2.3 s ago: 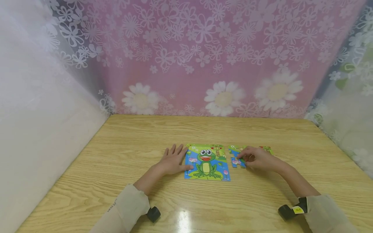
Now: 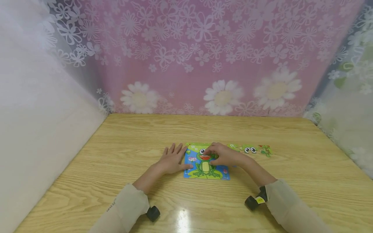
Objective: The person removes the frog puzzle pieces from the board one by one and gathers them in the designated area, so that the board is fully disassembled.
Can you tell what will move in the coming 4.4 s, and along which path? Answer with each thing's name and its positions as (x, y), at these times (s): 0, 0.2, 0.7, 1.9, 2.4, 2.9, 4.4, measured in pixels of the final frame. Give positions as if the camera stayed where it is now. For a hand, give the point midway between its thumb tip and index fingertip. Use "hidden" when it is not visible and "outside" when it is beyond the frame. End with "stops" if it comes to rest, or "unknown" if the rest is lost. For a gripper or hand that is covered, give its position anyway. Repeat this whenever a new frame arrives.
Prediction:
puzzle piece with frog's red mouth: (205, 159) (205, 159) (206, 159) (205, 158) (206, 158) (213, 155) (253, 159)
right hand: (209, 160) (209, 160) (209, 159) (209, 159) (210, 158) (217, 155) (256, 159)

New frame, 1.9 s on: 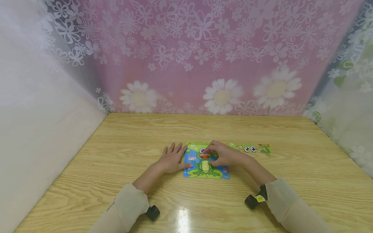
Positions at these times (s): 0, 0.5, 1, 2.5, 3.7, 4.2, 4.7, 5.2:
puzzle piece with frog's red mouth: (205, 157) (205, 157) (213, 154) (253, 158) (255, 162) (255, 162) hidden hidden
right hand: (209, 158) (209, 158) (217, 154) (256, 158) (259, 160) (259, 160) (246, 156) (222, 158)

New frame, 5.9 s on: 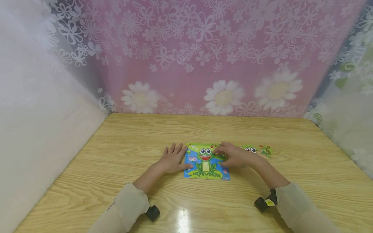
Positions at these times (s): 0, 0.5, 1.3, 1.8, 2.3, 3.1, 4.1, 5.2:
blue and green puzzle piece: (220, 159) (220, 159) (223, 157) (239, 154) (259, 155) (271, 160) stops
right hand: (220, 160) (219, 160) (225, 154) (243, 153) (260, 155) (273, 160) stops

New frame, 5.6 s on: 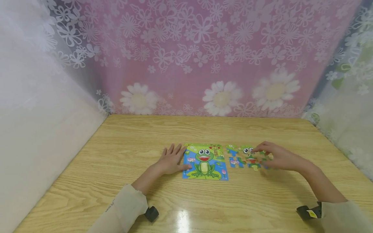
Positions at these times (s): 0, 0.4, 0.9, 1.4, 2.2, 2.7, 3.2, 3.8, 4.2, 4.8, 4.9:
blue corner puzzle piece with lotus bud and lily pad edge: (191, 172) (191, 172) (191, 172) (191, 172) (190, 170) (190, 170) (191, 168) (209, 163) (227, 164) (240, 175) (240, 176)
right hand: (257, 157) (232, 156) (203, 161) (196, 168) (196, 168) (196, 166) (198, 164) (213, 159) (231, 160) (244, 170) (244, 171)

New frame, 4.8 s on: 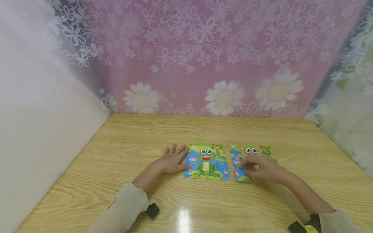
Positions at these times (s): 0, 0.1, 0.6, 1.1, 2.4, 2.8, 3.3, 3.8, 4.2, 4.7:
right hand: (246, 170) (246, 171) (247, 173) (247, 174) (213, 168) stops

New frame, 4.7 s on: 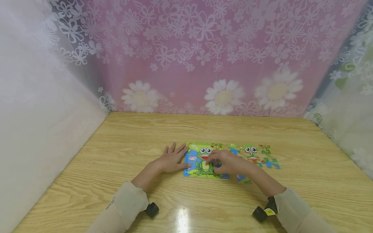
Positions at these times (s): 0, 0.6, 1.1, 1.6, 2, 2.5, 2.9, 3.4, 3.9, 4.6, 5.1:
puzzle piece with frog's belly and legs: (206, 168) (218, 166) (241, 168) (258, 173) (262, 175) (262, 177) (262, 177) (260, 180) stops
right hand: (214, 167) (225, 165) (248, 166) (264, 171) (268, 174) (268, 177) (268, 177) (267, 175) (243, 167) (223, 170) (222, 170)

